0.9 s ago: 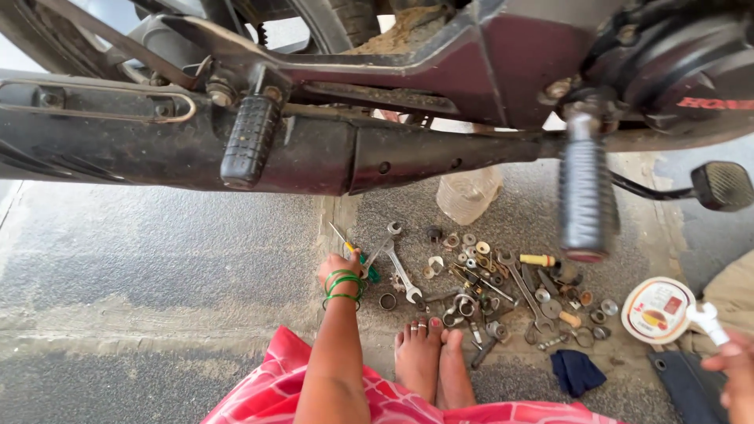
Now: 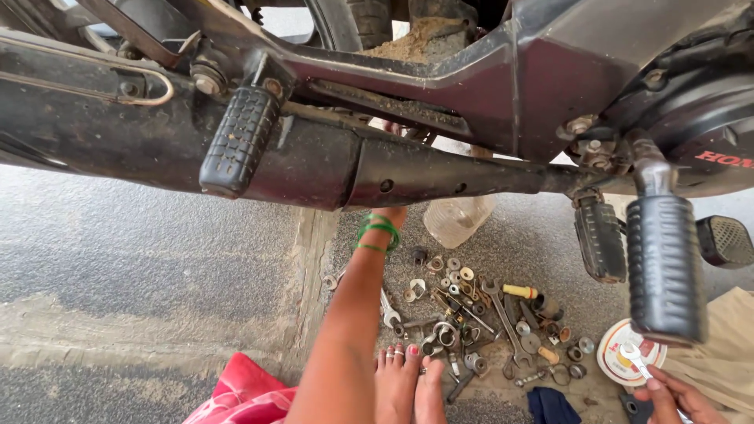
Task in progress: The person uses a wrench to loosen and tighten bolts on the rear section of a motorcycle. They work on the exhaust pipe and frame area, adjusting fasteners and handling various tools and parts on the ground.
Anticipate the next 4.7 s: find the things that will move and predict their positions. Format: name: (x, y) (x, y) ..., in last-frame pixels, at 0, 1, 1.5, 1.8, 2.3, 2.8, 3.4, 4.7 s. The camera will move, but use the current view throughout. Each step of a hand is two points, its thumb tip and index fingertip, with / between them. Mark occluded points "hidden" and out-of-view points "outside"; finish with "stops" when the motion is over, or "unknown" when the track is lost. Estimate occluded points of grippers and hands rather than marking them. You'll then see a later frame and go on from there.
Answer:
small silver open-end wrench: (642, 366) outside outside outside outside outside outside (723, 315)
left hand: (392, 206)/(389, 199) outside/(632, 359) (532, 96)/(535, 48) outside outside outside outside (488, 210)/(500, 195)
right hand: (654, 383)/(652, 373) outside outside outside outside outside outside (742, 338)/(733, 309)

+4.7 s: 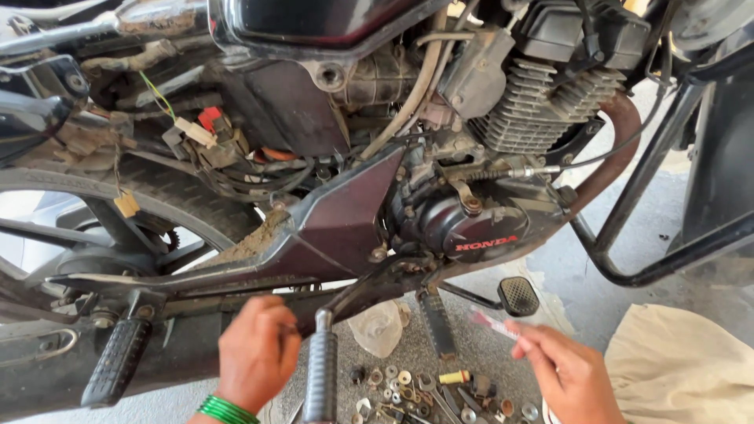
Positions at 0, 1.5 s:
small silver open-end wrench: (507, 331) (446, 110)
left hand: (294, 323)/(288, 314) (298, 346)/(303, 335)
right hand: (524, 345)/(510, 324) (442, 116)/(447, 119)

